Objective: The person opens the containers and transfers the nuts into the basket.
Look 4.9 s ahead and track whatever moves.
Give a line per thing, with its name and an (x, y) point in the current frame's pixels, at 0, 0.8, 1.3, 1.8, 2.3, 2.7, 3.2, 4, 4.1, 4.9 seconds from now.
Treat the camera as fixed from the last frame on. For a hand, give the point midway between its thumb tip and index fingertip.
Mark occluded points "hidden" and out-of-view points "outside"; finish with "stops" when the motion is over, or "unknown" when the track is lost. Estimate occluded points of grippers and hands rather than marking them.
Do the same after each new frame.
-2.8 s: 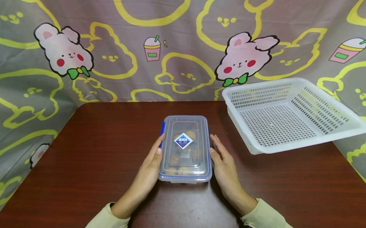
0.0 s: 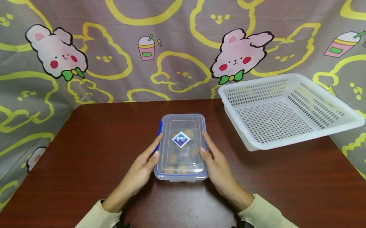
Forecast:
clear plastic lid with blue seal and diamond label: (182, 145) (183, 145) (182, 145) (183, 145) (183, 146) (183, 145) (183, 145) (182, 143) (182, 142) (182, 137)
right hand: (201, 140) (202, 139) (203, 139) (202, 140) (202, 140) (202, 140) (202, 140) (202, 140) (202, 139) (208, 131)

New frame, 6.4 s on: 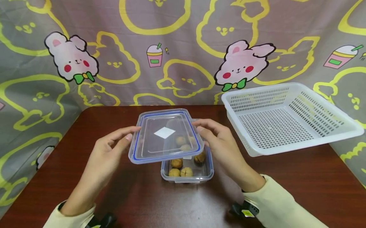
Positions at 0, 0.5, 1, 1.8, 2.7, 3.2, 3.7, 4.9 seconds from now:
clear plastic lid with blue seal and diamond label: (165, 134) (145, 129) (128, 133) (119, 143) (119, 146) stops
left hand: (136, 131) (120, 128) (105, 133) (95, 137) (94, 139) (112, 136) (139, 142) (171, 160)
right hand: (194, 126) (170, 120) (153, 127) (136, 140) (135, 138) (140, 132) (158, 132) (175, 151)

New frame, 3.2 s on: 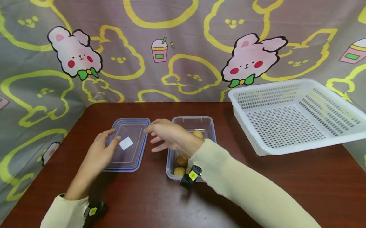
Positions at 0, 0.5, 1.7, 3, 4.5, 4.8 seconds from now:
brown walnut: (182, 160) (182, 160) (182, 160) (180, 160) (252, 110) (260, 114)
left hand: (116, 133) (143, 140) (176, 159) stops
right hand: (144, 130) (163, 130) (180, 150) (178, 160) (249, 109) (257, 112)

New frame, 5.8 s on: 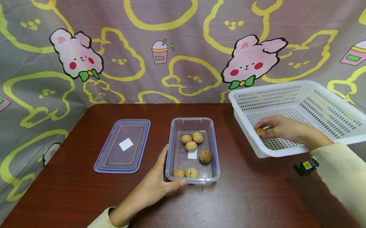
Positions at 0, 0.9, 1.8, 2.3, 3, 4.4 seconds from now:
right hand: (258, 133) (259, 119) (208, 141) (189, 156) (184, 167) (188, 169)

